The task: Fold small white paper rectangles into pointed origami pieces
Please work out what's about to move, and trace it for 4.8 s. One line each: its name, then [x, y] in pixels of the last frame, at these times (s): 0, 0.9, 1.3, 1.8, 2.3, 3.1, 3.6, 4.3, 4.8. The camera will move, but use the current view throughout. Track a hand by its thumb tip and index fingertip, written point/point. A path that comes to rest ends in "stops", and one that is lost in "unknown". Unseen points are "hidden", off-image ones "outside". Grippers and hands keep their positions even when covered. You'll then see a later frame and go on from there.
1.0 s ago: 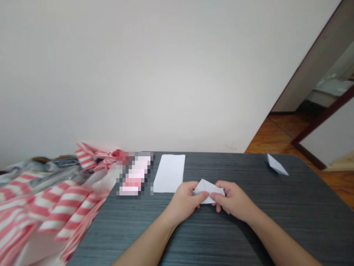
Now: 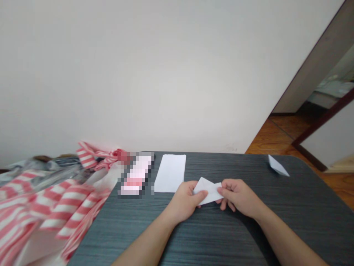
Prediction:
white paper folded into a triangle: [209, 191] [210, 188] [213, 184] [211, 183] [204, 176] [209, 190] [208, 189] stops
left hand: [209, 193]/[208, 197] [207, 188]/[204, 195] [203, 183]/[200, 192] [198, 179]/[197, 186] [208, 188]/[209, 183] [207, 189]/[208, 187] [206, 187]/[203, 186] [207, 188]/[206, 189] [204, 184]/[204, 186]
right hand: [215, 189]/[220, 199] [216, 189]/[218, 195] [219, 185]/[221, 193] [220, 183]/[219, 190] [212, 193]/[204, 186] [216, 187]/[215, 184] [216, 189]/[215, 186] [214, 189]/[214, 189] [218, 204]/[210, 191]

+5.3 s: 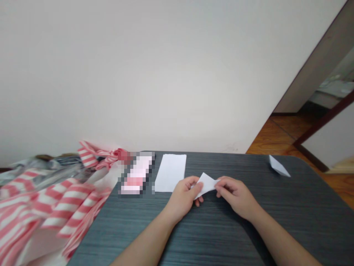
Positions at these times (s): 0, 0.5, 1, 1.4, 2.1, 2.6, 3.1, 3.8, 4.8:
white paper folded into a triangle: [206, 184] [207, 180] [211, 178] [210, 179] [210, 180] [209, 180] [209, 180] [206, 186] [206, 185]
left hand: [205, 183]/[206, 187] [208, 191]/[203, 181] [204, 184]/[203, 186] [203, 183]/[202, 184] [203, 184]/[198, 180] [203, 183]/[200, 180] [203, 182]/[200, 183] [209, 191]/[207, 193] [209, 189]/[207, 189]
right hand: [217, 188]/[218, 196] [219, 183]/[218, 190] [222, 181]/[222, 187] [221, 183]/[221, 187] [220, 183]/[221, 185] [220, 181]/[221, 180] [220, 182]/[219, 179] [215, 187]/[213, 182] [213, 188]/[215, 197]

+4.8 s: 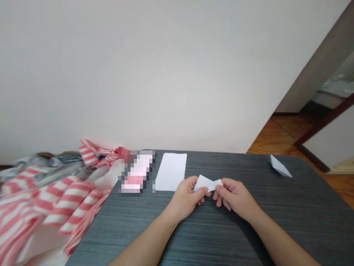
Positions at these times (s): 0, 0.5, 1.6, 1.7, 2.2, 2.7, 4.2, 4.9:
white paper folded into a triangle: [207, 184] [208, 184] [212, 181] [212, 181] [216, 179] [217, 178] [210, 188] [210, 189]
left hand: [210, 189]/[208, 189] [210, 189]/[208, 191] [209, 189]/[209, 196] [209, 188]/[208, 196] [208, 185]/[206, 194] [208, 186]/[205, 196] [207, 189]/[207, 188] [210, 196]/[213, 196]
right hand: [214, 187]/[216, 196] [211, 191]/[212, 196] [215, 186]/[218, 193] [214, 186]/[217, 195] [215, 184]/[217, 198] [216, 183]/[217, 197] [220, 183]/[217, 189] [218, 180]/[221, 189]

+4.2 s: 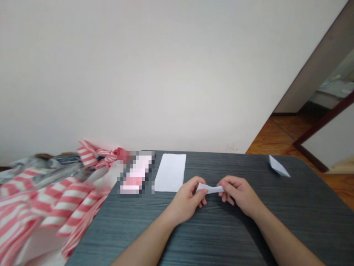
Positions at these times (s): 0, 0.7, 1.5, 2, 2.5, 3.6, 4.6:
left hand: [207, 189]/[207, 189] [210, 197]/[213, 196] [208, 188]/[208, 192] [208, 190]/[212, 195] [208, 190]/[215, 196] [209, 191]/[210, 192] [210, 192]/[212, 196]
right hand: [220, 183]/[217, 190] [218, 181]/[221, 190] [220, 189]/[212, 183] [217, 188]/[214, 190] [218, 185]/[217, 192] [216, 187]/[214, 193] [215, 194]/[214, 197]

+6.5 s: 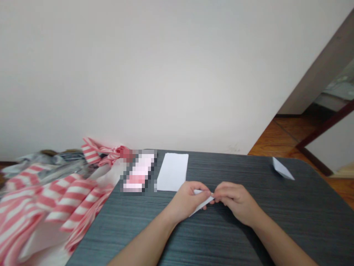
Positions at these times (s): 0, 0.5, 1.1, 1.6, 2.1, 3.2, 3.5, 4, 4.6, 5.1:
white paper folded into a triangle: [205, 201] [208, 196] [208, 198] [207, 198] [206, 197] [212, 185] [211, 186] [208, 190] [211, 189] [208, 184]
left hand: [213, 191]/[213, 199] [213, 193]/[213, 200] [212, 193]/[213, 201] [212, 195]/[214, 201] [200, 179]/[208, 186] [207, 189]/[208, 192] [209, 190]/[212, 193] [212, 191]/[213, 191] [210, 190]/[210, 191] [208, 187]/[210, 192]
right hand: [217, 195]/[213, 205] [217, 192]/[217, 202] [216, 195]/[216, 203] [215, 197]/[217, 206] [219, 189]/[222, 198] [222, 181]/[223, 191] [220, 184]/[221, 192] [217, 188]/[219, 196] [220, 185]/[223, 196] [222, 184]/[218, 184]

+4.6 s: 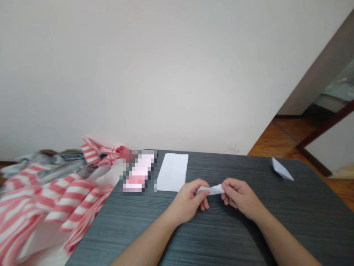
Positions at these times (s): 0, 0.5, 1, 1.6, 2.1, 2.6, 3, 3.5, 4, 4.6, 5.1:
white paper folded into a triangle: [211, 190] [208, 185] [208, 185] [210, 187] [208, 190] [207, 190] [207, 190] [206, 192] [206, 192] [206, 193] [205, 206]
left hand: [210, 191]/[211, 192] [208, 188]/[210, 193] [207, 188]/[210, 193] [208, 191]/[214, 195] [212, 195]/[212, 184] [210, 190]/[211, 191] [211, 191]/[210, 189] [212, 192]/[213, 197] [211, 192]/[213, 197] [211, 192]/[214, 197] [212, 194]/[212, 200]
right hand: [221, 185]/[223, 196] [222, 184]/[218, 185] [219, 190]/[213, 186] [219, 187]/[218, 194] [219, 188]/[219, 196] [216, 190]/[216, 193] [217, 190]/[219, 198] [216, 192]/[215, 198] [216, 193]/[211, 195] [219, 194]/[213, 200] [217, 193]/[212, 196]

